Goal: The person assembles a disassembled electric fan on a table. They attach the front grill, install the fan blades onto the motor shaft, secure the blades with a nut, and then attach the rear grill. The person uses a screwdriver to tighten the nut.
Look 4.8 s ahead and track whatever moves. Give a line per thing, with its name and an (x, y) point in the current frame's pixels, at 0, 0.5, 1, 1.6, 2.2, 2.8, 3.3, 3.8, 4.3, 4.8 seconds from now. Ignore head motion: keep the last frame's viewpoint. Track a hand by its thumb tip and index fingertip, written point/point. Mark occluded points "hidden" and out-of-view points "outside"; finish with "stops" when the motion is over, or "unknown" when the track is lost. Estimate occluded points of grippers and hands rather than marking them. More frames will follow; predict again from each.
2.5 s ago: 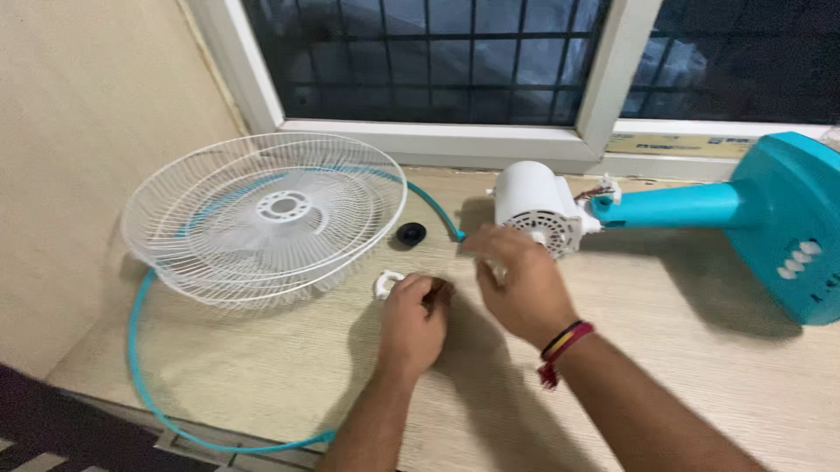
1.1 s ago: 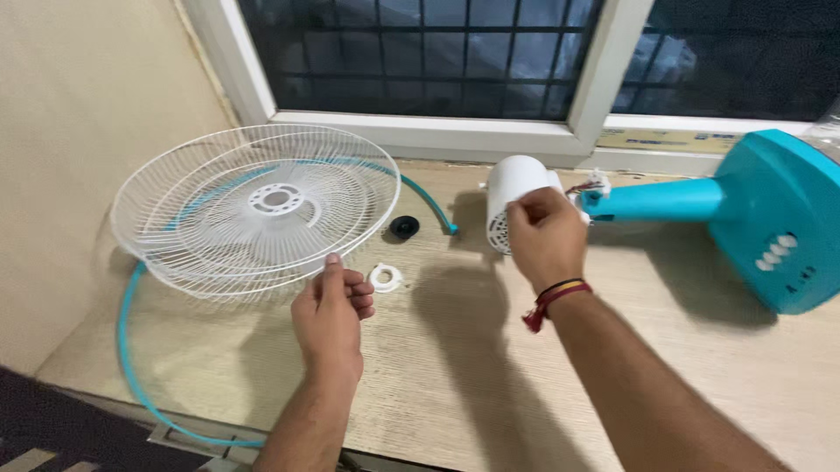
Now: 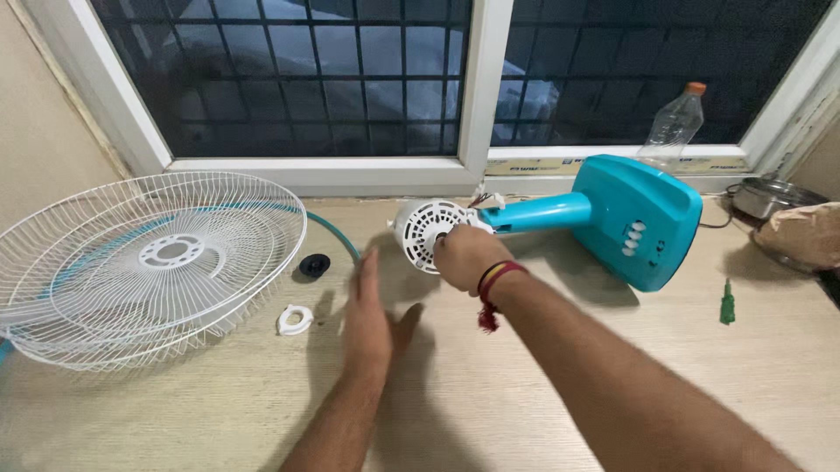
teal fan body with white motor: (538, 214) (549, 197) (544, 176) (562, 218) (521, 232) stops
white wire rear grill: (171, 250) (171, 250) (171, 250) (171, 250) (171, 250) (163, 261) (141, 233) (190, 147) (385, 139) (429, 184)
left hand: (417, 304)/(377, 250) (472, 252)/(437, 207) (456, 240)/(419, 199) (436, 248)/(417, 200) (181, 230)/(171, 223) (31, 340)/(21, 345) outside (26, 255)/outside (185, 183)/(258, 201) (251, 176)/(293, 186)
right hand: (445, 247)/(455, 271) (452, 188)/(467, 210) (478, 238)/(465, 189) (481, 223)/(478, 215) (400, 174)/(396, 166) (253, 285)/(265, 277) (249, 247)/(295, 223) (302, 178)/(311, 141) (538, 155)/(533, 115) (586, 194)/(573, 163)

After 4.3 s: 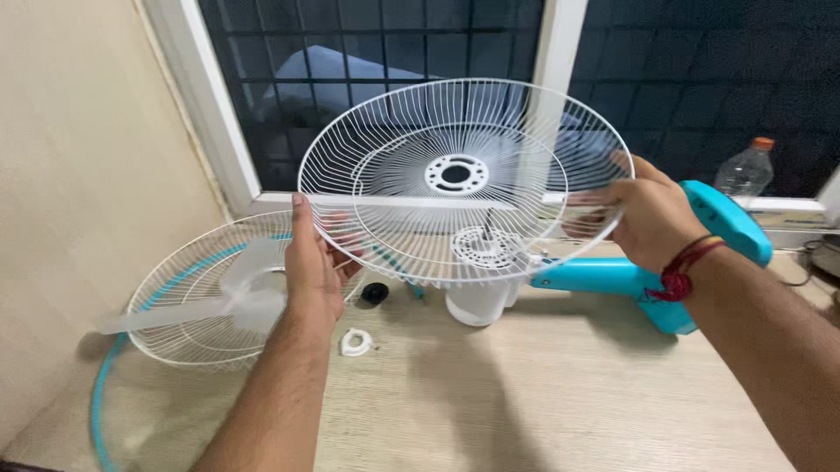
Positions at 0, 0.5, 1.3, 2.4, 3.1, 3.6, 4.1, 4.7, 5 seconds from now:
white wire rear grill: (455, 173) (492, 215) (480, 233) stops
left hand: (297, 201)/(346, 220) (348, 198)/(376, 209) (341, 218)/(367, 232) (347, 240)/(376, 251) (363, 245)/(368, 254) (357, 238)/(372, 251) (353, 230)/(372, 240) (358, 248)/(378, 259) (357, 251)/(373, 262)
right hand: (602, 193)/(597, 158) (648, 232)/(634, 203) (621, 228)/(612, 212) (624, 230)/(627, 212) (622, 242)/(628, 207) (621, 240)/(623, 205) (599, 240)/(606, 213) (477, 262)/(480, 222) (476, 264)/(475, 229)

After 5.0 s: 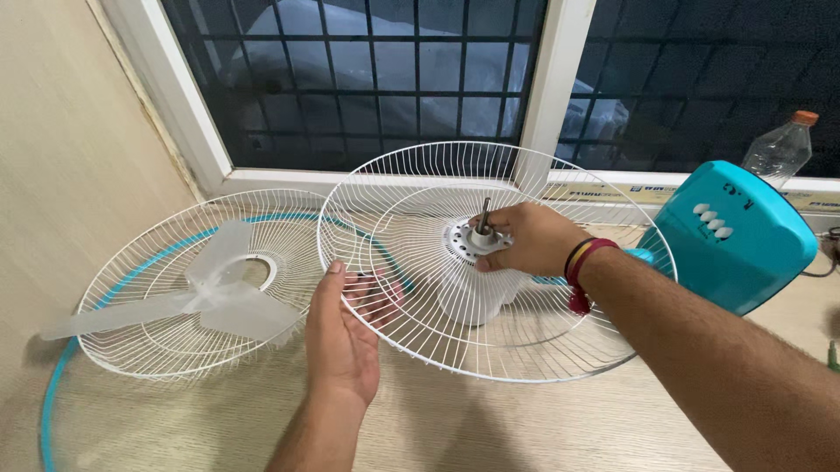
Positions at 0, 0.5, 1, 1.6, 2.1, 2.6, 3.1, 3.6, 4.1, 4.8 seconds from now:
white wire rear grill: (479, 240) (473, 243) (473, 242) (480, 236) (478, 239) (474, 246) (475, 245) (479, 243) (488, 233) (505, 191)
left hand: (335, 265)/(356, 274) (327, 279)/(353, 280) (329, 281)/(353, 263) (344, 219)/(369, 219) (331, 260)/(356, 257) (348, 307)/(358, 286) (345, 313)/(362, 285) (342, 273)/(363, 265) (339, 199)/(380, 208) (360, 105)/(393, 151)
right hand: (477, 275)/(475, 231) (470, 277)/(472, 237) (467, 278)/(471, 236) (478, 269)/(494, 202) (479, 280)/(483, 232) (479, 288)/(469, 234) (481, 284)/(475, 234) (476, 280)/(487, 205) (500, 264)/(508, 214) (606, 261)/(589, 232)

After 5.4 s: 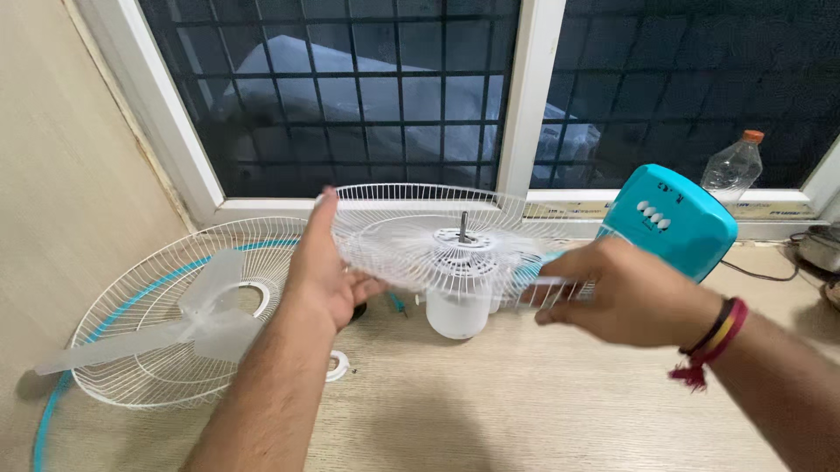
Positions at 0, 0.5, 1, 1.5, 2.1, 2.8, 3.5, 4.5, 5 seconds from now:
white wire rear grill: (462, 241) (460, 238) (471, 245) (464, 250) (458, 254) (461, 247) (459, 252) (464, 260) (472, 265)
left hand: (329, 196)/(359, 222) (331, 253)/(344, 256) (343, 284)/(344, 260) (350, 285)/(355, 269) (325, 284)/(349, 287) (313, 241)/(349, 253) (296, 260)/(318, 272) (345, 378)/(341, 345) (344, 386)/(321, 360)
right hand: (541, 323)/(520, 299) (547, 294)/(545, 271) (625, 269)/(630, 248) (622, 264)/(623, 237) (614, 253)/(619, 219) (618, 279)/(633, 243) (606, 274)/(620, 227) (513, 280)/(515, 262) (548, 299)/(542, 280)

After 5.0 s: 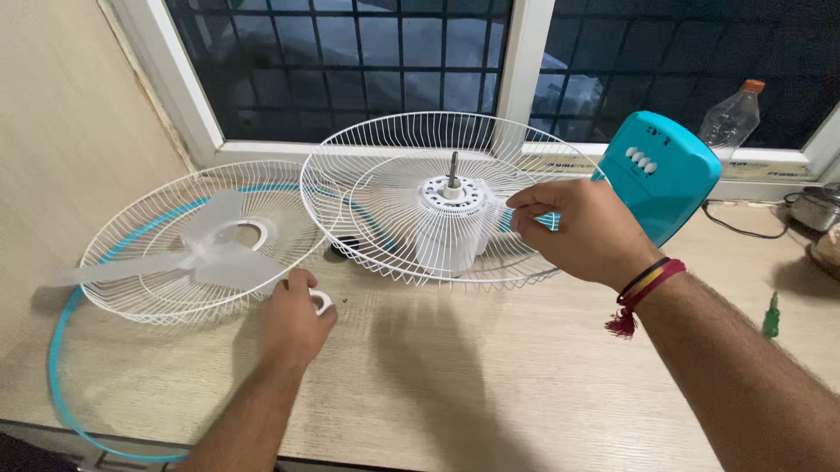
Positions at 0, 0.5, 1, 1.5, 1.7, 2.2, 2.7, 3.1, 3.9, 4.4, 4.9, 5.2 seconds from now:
white wire rear grill: (453, 194) (448, 196) (437, 187) (451, 198) (447, 201) stops
white plastic locking nut: (319, 302) (239, 190) (426, 151) (449, 172) (443, 177) (444, 184) (444, 188) (444, 184) (448, 182) (447, 191) stops
left hand: (330, 310)/(310, 285) (245, 184)/(226, 173) (423, 140)/(414, 120) (426, 215)/(417, 183) (439, 242)/(417, 209) (443, 235)/(411, 202) (442, 235)/(411, 204) (444, 236)/(417, 203) (453, 223)/(427, 203) (423, 206)/(415, 183) (434, 214)/(414, 195) (420, 205)/(415, 192)
right hand: (519, 226)/(517, 210) (468, 197)/(461, 179) (417, 184)/(406, 124) (463, 195)/(440, 166) (463, 206)/(432, 171) (453, 209)/(440, 177) (443, 211)/(458, 192) (451, 192)/(438, 172) (457, 173)/(447, 170) (461, 177)/(450, 186) (458, 172)/(445, 173) (457, 177)/(448, 180)

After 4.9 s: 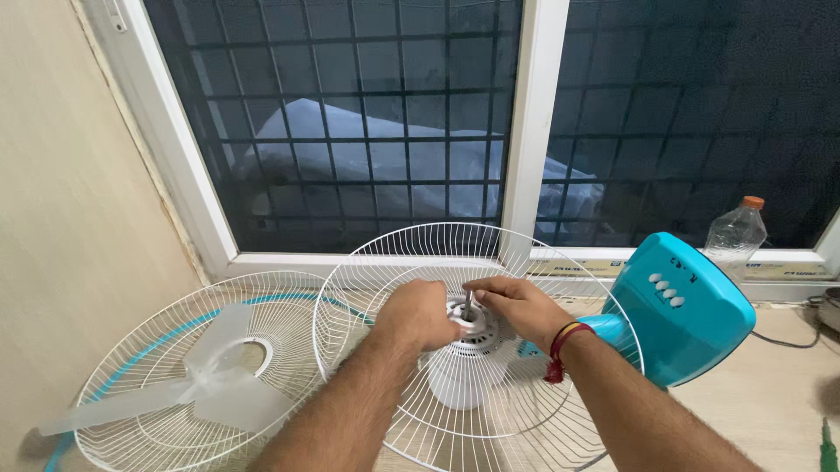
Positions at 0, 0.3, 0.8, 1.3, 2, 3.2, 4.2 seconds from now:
left hand: (458, 339)/(434, 315) (442, 329)/(435, 313) (434, 319)/(440, 300) (433, 322)/(440, 293) (440, 330)/(442, 287) (443, 338)/(441, 294) (477, 355)/(439, 308)
right hand: (479, 293)/(465, 291) (478, 296)/(468, 297) (477, 298)/(469, 304) (481, 298)/(472, 302) (476, 297)/(477, 311) (476, 299)/(467, 298) (476, 297)/(468, 299)

